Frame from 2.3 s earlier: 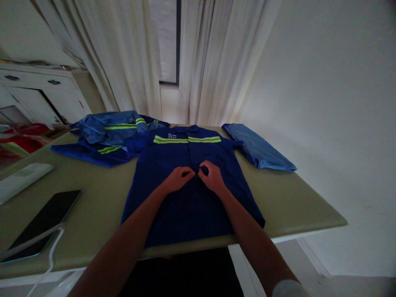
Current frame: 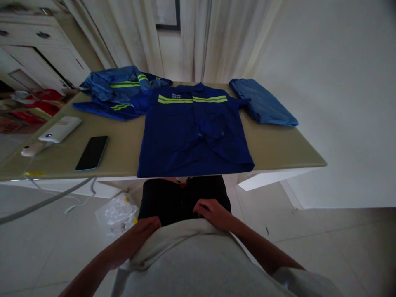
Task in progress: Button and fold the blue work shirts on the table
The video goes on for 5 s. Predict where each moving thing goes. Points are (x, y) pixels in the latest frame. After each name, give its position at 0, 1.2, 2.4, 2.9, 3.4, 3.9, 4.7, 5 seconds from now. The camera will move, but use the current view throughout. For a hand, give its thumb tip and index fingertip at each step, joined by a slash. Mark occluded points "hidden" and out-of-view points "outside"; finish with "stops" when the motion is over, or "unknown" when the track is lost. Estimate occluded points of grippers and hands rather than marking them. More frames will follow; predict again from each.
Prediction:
left hand: (160, 225)/(156, 236) (174, 206)/(174, 214) (187, 186)/(195, 181) (185, 210)/(181, 214) (145, 193)/(147, 197) (143, 195)/(140, 202) (169, 203)/(171, 211) (184, 208)/(182, 207)
right hand: (194, 209)/(194, 217) (199, 197)/(195, 203) (172, 213)/(172, 209) (188, 195)/(179, 204) (208, 201)/(209, 215) (205, 217)/(198, 217) (197, 206)/(200, 211) (183, 208)/(184, 207)

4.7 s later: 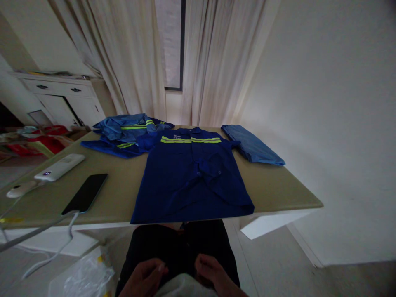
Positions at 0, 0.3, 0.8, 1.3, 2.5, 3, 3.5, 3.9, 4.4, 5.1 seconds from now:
dark blue work shirt with yellow stripes: (191, 170) (191, 170) (191, 170) (191, 170) (191, 170) (191, 170) (191, 170) (191, 170) (190, 170) (192, 180)
left hand: (162, 259)/(162, 273) (180, 267)/(177, 265) (185, 280)/(176, 279) (179, 258)/(171, 265) unknown
right hand: (195, 263)/(199, 271) (179, 266)/(178, 265) (179, 266)/(182, 266) (184, 279)/(178, 266) outside outside (208, 261)/(216, 275) (210, 215)/(215, 218) (209, 157)/(209, 158) (196, 174)/(204, 175)

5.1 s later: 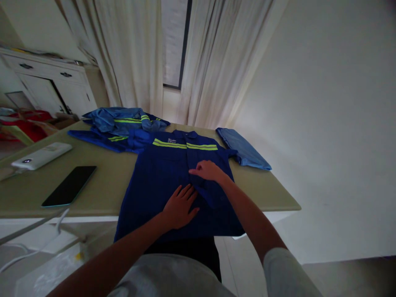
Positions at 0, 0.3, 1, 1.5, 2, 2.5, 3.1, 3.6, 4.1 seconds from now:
left hand: (199, 208)/(199, 191) (194, 200)/(194, 196) (188, 163)/(192, 162) stops
right hand: (188, 173)/(196, 174) (190, 164)/(190, 162) (193, 164)/(192, 162) (192, 163)/(193, 164) (193, 165)/(194, 164) (192, 164)/(192, 163) (198, 160)/(198, 160) (194, 162)/(193, 161) (193, 163)/(192, 162)

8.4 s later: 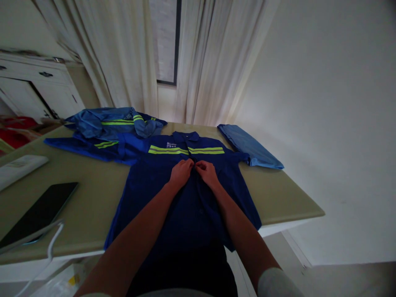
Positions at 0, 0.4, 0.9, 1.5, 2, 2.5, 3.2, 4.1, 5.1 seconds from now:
dark blue work shirt with yellow stripes: (186, 187) (185, 186) (185, 187) (186, 187) (185, 187) (186, 184) (180, 182) (182, 178) (181, 167)
left hand: (191, 166)/(193, 166) (191, 165)/(192, 161) (192, 168)/(194, 165) (193, 168)/(193, 169) (190, 165)/(190, 163) (191, 162)/(190, 157) (184, 157)/(185, 153) (183, 154)/(184, 149) (188, 168)/(187, 156)
right hand: (195, 167)/(194, 167) (195, 167)/(194, 167) (195, 166)/(195, 167) (195, 166)/(195, 168) (200, 160)/(200, 161) (195, 169)/(193, 161) (206, 229)/(196, 217) (194, 224)/(193, 200) (189, 180)/(190, 173)

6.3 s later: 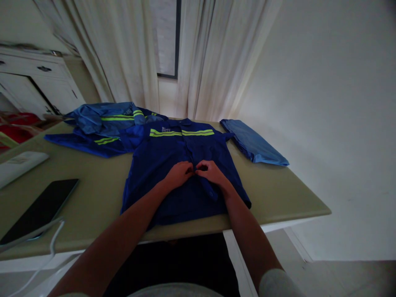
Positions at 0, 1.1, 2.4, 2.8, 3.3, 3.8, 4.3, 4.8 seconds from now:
dark blue work shirt with yellow stripes: (184, 165) (184, 165) (184, 165) (184, 165) (183, 165) (183, 169) (182, 177) (182, 179)
left hand: (191, 173)/(192, 173) (191, 170)/(192, 171) (192, 170)/(194, 168) (191, 171)/(195, 166) (193, 166)/(193, 167) (190, 176)/(193, 168) (185, 191)/(186, 174) (176, 228)/(180, 210)
right hand: (196, 171)/(196, 169) (196, 169)/(197, 170) (195, 169)/(195, 168) (194, 166)/(195, 167) (197, 163)/(196, 164) (199, 208)/(196, 190) (210, 235)/(207, 216) (251, 220)/(244, 206)

